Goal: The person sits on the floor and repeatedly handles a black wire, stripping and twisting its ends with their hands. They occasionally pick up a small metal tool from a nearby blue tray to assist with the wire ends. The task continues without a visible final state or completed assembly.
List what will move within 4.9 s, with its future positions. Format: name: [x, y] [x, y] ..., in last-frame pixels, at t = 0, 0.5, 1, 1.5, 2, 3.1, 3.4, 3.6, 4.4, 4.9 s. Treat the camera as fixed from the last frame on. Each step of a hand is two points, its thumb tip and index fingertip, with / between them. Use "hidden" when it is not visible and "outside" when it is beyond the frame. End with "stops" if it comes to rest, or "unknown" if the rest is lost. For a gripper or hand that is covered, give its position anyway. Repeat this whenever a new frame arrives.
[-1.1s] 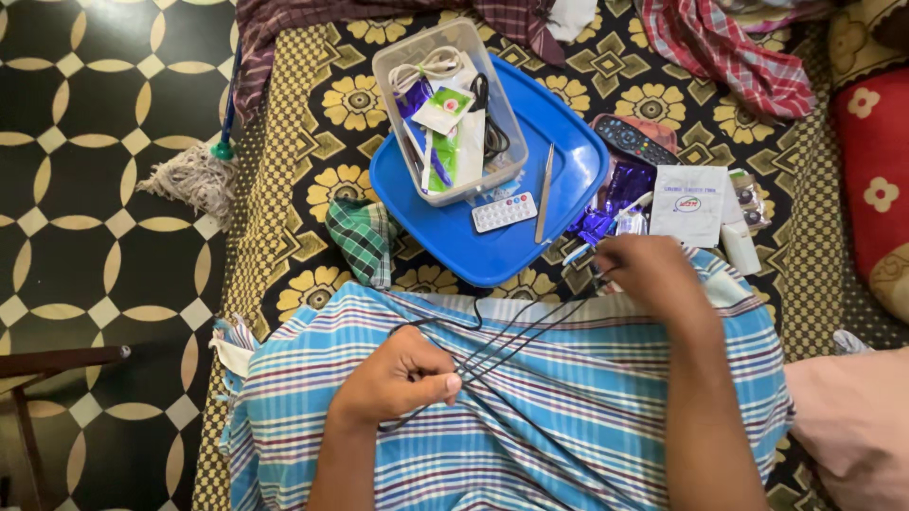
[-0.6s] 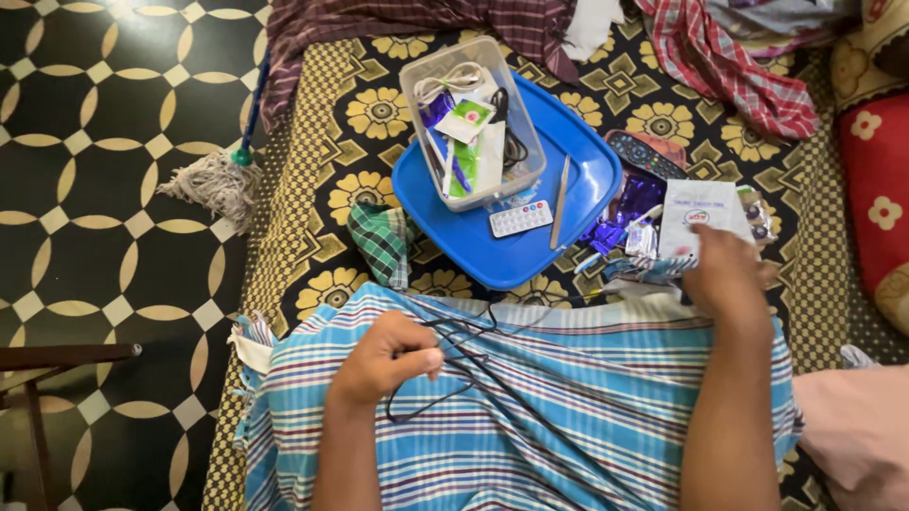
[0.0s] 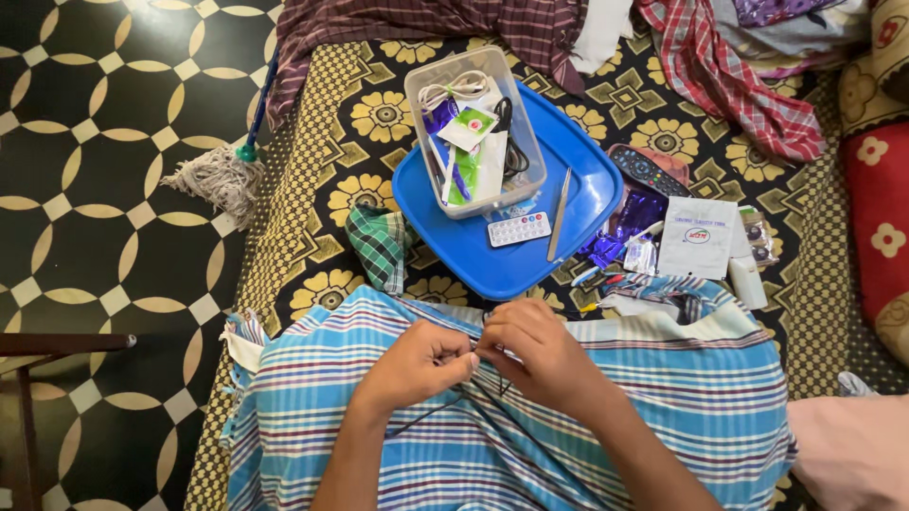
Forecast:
black wire: [474, 351] [474, 344] [475, 342] [484, 323] [488, 316] [433, 330] [457, 354] [449, 353] [480, 344] [459, 335]
left hand: [474, 364]/[458, 379] [462, 348]/[474, 349] [475, 345]/[465, 346] [485, 333]/[478, 332] [489, 321]/[484, 324] [363, 287]/[369, 304] [442, 305]/[445, 330] [450, 311]/[456, 334] [485, 332]/[467, 346] [416, 310]/[411, 344]
right hand: [487, 360]/[489, 345] [489, 342]/[482, 336] [495, 349]/[476, 328] [506, 339]/[492, 320] [500, 325]/[491, 308] [732, 289]/[741, 268] [529, 315]/[532, 281] [472, 347]/[464, 324] [503, 337]/[503, 330] [672, 298]/[687, 285]

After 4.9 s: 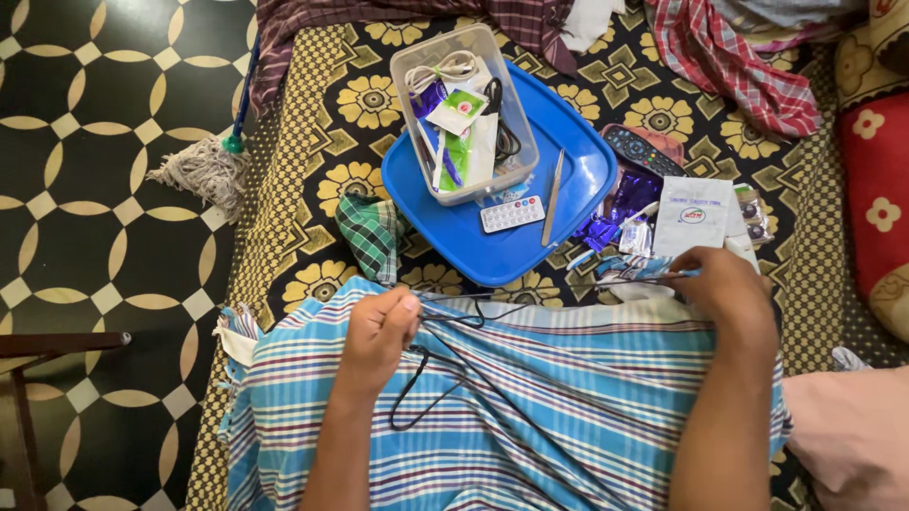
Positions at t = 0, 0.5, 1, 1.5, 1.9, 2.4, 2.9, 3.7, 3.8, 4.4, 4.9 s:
black wire: [452, 324] [451, 349] [476, 341] [468, 325] [472, 328] [480, 327] [491, 327] [481, 333] [482, 331] [484, 336] [478, 339]
left hand: [407, 299]/[402, 334] [449, 312]/[427, 337] [474, 321]/[470, 341] [459, 305]/[470, 323] [464, 311]/[472, 324] [473, 320]/[474, 335] [497, 340]/[489, 325] [476, 339]/[469, 341] [478, 341]/[467, 346] [478, 337]/[476, 350] [474, 326]/[478, 340]
right hand: [666, 283]/[680, 270] [562, 273]/[563, 242] [489, 315]/[495, 303] [492, 320]/[478, 309] [491, 332]/[477, 309] [489, 315]/[490, 322] [493, 310]/[494, 318] [495, 330]/[485, 310] [487, 335]/[489, 305] [490, 344]/[501, 329] [495, 345]/[488, 329]

